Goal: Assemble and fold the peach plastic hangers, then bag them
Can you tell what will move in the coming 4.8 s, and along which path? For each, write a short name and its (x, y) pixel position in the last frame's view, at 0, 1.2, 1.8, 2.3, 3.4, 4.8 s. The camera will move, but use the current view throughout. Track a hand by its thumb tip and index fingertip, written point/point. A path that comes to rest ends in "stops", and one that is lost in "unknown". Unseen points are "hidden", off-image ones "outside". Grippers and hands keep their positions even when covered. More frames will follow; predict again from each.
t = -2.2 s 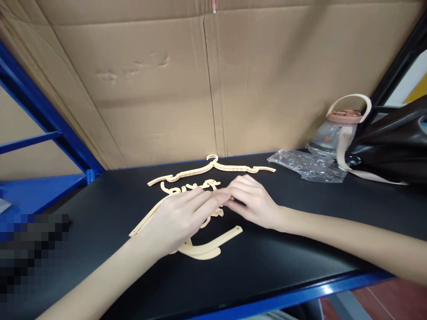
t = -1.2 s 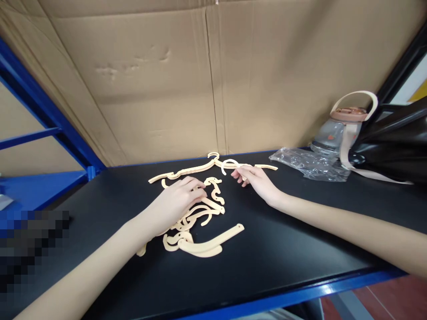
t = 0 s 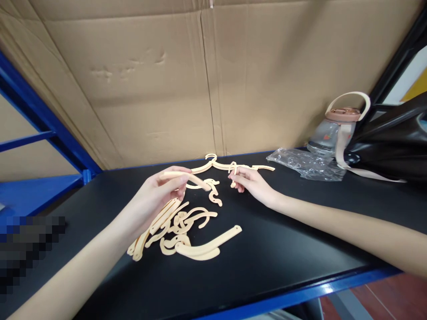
peach plastic hanger hook: (234, 170) (225, 176) (229, 196) (229, 238) (244, 225) (227, 202)
peach plastic hanger arm: (187, 177) (197, 195) hidden hidden hidden hidden
left hand: (188, 177)/(192, 175) (207, 197)/(207, 198) (212, 204)/(209, 211) (208, 203)/(203, 213) (208, 206)/(201, 219) (206, 207)/(204, 215)
right hand: (230, 176)/(234, 181) (226, 185)/(223, 188) (229, 198)/(218, 195) (225, 214)/(217, 212) (226, 210)/(217, 205) (224, 201)/(217, 202)

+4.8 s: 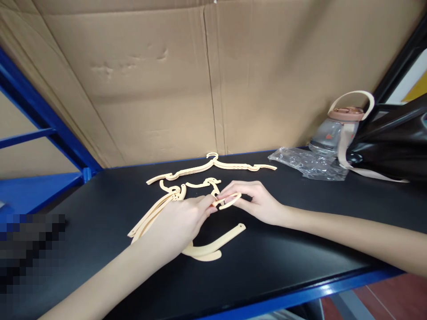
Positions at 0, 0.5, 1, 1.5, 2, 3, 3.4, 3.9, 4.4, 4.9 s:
peach plastic hanger hook: (230, 201) (219, 166) (186, 152) (195, 154) (202, 156) (209, 162) (213, 165) stops
peach plastic hanger arm: hidden (174, 201) (165, 187) (171, 189) (178, 194) (193, 207) (196, 208) (198, 206) (198, 204) (197, 203)
peach plastic hanger arm: (217, 244) (217, 244) (215, 244) (211, 242) (224, 188) (221, 198) (221, 202) (222, 200) (224, 198) (224, 197)
left hand: (209, 206)/(207, 214) (205, 193)/(199, 208) (185, 178)/(189, 190) (195, 180)/(196, 187) (203, 184)/(211, 183) (205, 191)/(212, 199) (209, 197)/(216, 200) (213, 196)/(213, 207) (208, 194)/(213, 204) (209, 197)/(215, 201)
right hand: (227, 199)/(220, 201) (226, 202)/(216, 200) (229, 259)/(216, 226) (222, 235)/(220, 231) (228, 192)/(223, 187) (232, 198)/(216, 193) (232, 203)/(216, 198) (233, 202)/(215, 198) (231, 199)/(228, 203) (230, 199)/(224, 199)

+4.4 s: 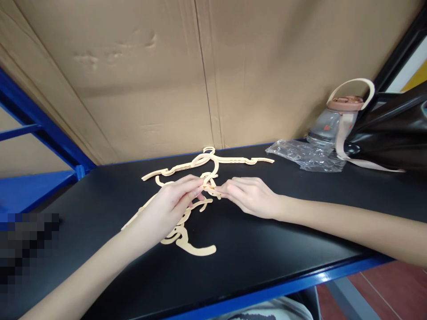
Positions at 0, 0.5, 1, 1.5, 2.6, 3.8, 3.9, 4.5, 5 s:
peach plastic hanger hook: (210, 159) (209, 160) (209, 166) (214, 177) (224, 139) (285, 153) (289, 187) (267, 131) (273, 132)
peach plastic hanger arm: (192, 200) (191, 198) (191, 196) (193, 192) (223, 180) (240, 173) (240, 173) (242, 175) (243, 176)
peach plastic hanger arm: (219, 192) (219, 191) (226, 187) (226, 189) (260, 152) (288, 181) (292, 174) (296, 175) (291, 177)
peach notched hanger end piece: (194, 180) (194, 180) (194, 180) (194, 180) (194, 180) (204, 178) (206, 177) (186, 188) (182, 181)
left hand: (202, 189)/(208, 198) (203, 192)/(210, 195) (206, 194)/(212, 190) (208, 195)/(212, 185) (213, 195)/(212, 192) (203, 192)/(214, 191) (201, 181)/(209, 181) (188, 166)/(186, 177) (187, 168)/(191, 184)
right hand: (227, 193)/(224, 198) (225, 193)/(220, 194) (224, 192)/(218, 188) (223, 192)/(219, 191) (221, 192)/(213, 190) (225, 174)/(221, 171) (225, 175)/(222, 171) (222, 180)/(224, 183) (220, 182)/(220, 183)

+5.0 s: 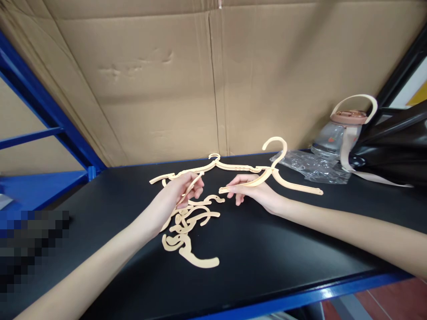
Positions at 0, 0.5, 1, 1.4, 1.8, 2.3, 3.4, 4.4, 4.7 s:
peach plastic hanger hook: (279, 143) (274, 144) (263, 146) (275, 151) (268, 149) (263, 149) (259, 147) (252, 149) (255, 151)
peach plastic hanger arm: (250, 184) (248, 186) (245, 192) (246, 192) (243, 195) (243, 196) (244, 196) (240, 198) (241, 199)
peach plastic hanger arm: (297, 187) (293, 186) (285, 182) (281, 181) (277, 179) (276, 176) (273, 172) stops
peach notched hanger end piece: (191, 186) (204, 196) (209, 206) (209, 210) (210, 214) (212, 217) (217, 219) stops
left hand: (197, 173)/(200, 189) (210, 197)/(203, 200) (214, 210)/(218, 209) (215, 211)/(219, 210) (217, 214)/(224, 213) (219, 219)/(227, 220) (222, 217)/(231, 224) (220, 221)/(227, 228) (219, 223)/(229, 228)
right hand: (227, 189)/(226, 190) (226, 193)/(225, 195) (227, 206)/(223, 203) (228, 208)/(221, 204) (231, 211)/(223, 207) (233, 214)/(223, 210) (236, 214)/(227, 210) (233, 218)/(225, 214) (233, 219)/(224, 214)

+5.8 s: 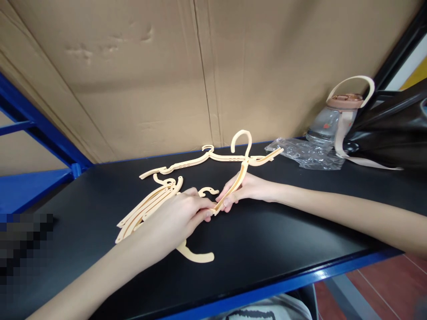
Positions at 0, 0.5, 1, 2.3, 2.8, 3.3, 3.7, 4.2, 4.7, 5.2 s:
peach plastic hanger hook: (245, 137) (247, 136) (245, 129) (208, 104) (195, 103) (211, 111) (218, 127) (212, 99) (163, 140) (116, 231)
peach plastic hanger arm: (233, 188) (231, 185) (232, 178) (197, 157) (191, 154) (197, 160) (198, 167) (175, 153) (145, 199) (134, 214)
peach plastic hanger arm: (265, 159) (263, 156) (267, 154) (243, 130) (232, 123) (241, 144) (243, 161) (233, 156) (204, 190) (199, 195)
peach notched hanger end piece: hidden hidden hidden hidden hidden hidden hidden (114, 161) (101, 212) (92, 225)
peach notched hanger end piece: (206, 190) (206, 190) (206, 190) (206, 190) (209, 185) (278, 170) (264, 156) (267, 159) (251, 190) (244, 177)
left hand: (209, 209)/(213, 219) (196, 209)/(205, 217) (195, 203)/(211, 198) (187, 171)/(186, 177) (181, 168)/(184, 170) (186, 172)/(184, 174) (180, 176)/(178, 182) (224, 193)/(225, 203) (234, 187)/(222, 205) (228, 186)/(226, 205)
right hand: (224, 206)/(216, 201) (221, 200)/(216, 197) (219, 190)/(214, 188) (218, 192)/(210, 183) (224, 178)/(226, 179) (258, 156)/(256, 156) (262, 156)/(257, 163) (251, 162)/(253, 173) (230, 201)/(232, 198) (246, 179)/(238, 181)

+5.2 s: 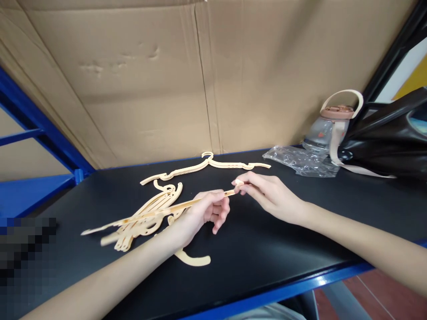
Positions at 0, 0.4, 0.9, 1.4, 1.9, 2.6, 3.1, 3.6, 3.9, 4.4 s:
peach plastic hanger hook: (120, 235) (129, 179) (126, 184) (129, 190) (129, 197) (145, 180) (143, 182) (186, 124) (211, 124) (226, 114)
peach plastic hanger arm: (137, 219) (138, 223) (137, 220) (137, 219) (138, 224) (135, 212) (139, 211) (156, 182) (188, 169) (204, 158)
peach plastic hanger arm: (199, 201) (196, 197) (195, 196) (196, 196) (200, 195) (201, 194) (204, 199) (219, 178) (235, 162) (248, 153)
peach notched hanger end piece: (99, 228) (91, 238) (92, 237) (91, 240) (85, 247) (83, 230) (90, 226) (94, 197) (154, 179) hidden
peach notched hanger end piece: (240, 184) (237, 191) (238, 187) (237, 184) (238, 185) (237, 190) (240, 195) (256, 182) (264, 163) (277, 157)
left hand: (226, 193)/(224, 211) (224, 190)/(225, 212) (219, 186)/(217, 207) (221, 185)/(223, 206) (222, 185)/(237, 201) (223, 186)/(229, 204) (228, 192)/(230, 213) (223, 186)/(227, 217) (217, 194)/(215, 199) (187, 168)/(185, 173)
right hand: (243, 186)/(236, 187) (240, 194)/(241, 197) (242, 190)/(245, 195) (244, 188)/(245, 191) (249, 187)/(246, 191) (251, 193)/(243, 197) (243, 199)/(240, 200) (243, 186)/(244, 188) (258, 167)/(258, 171) (267, 156)/(269, 164)

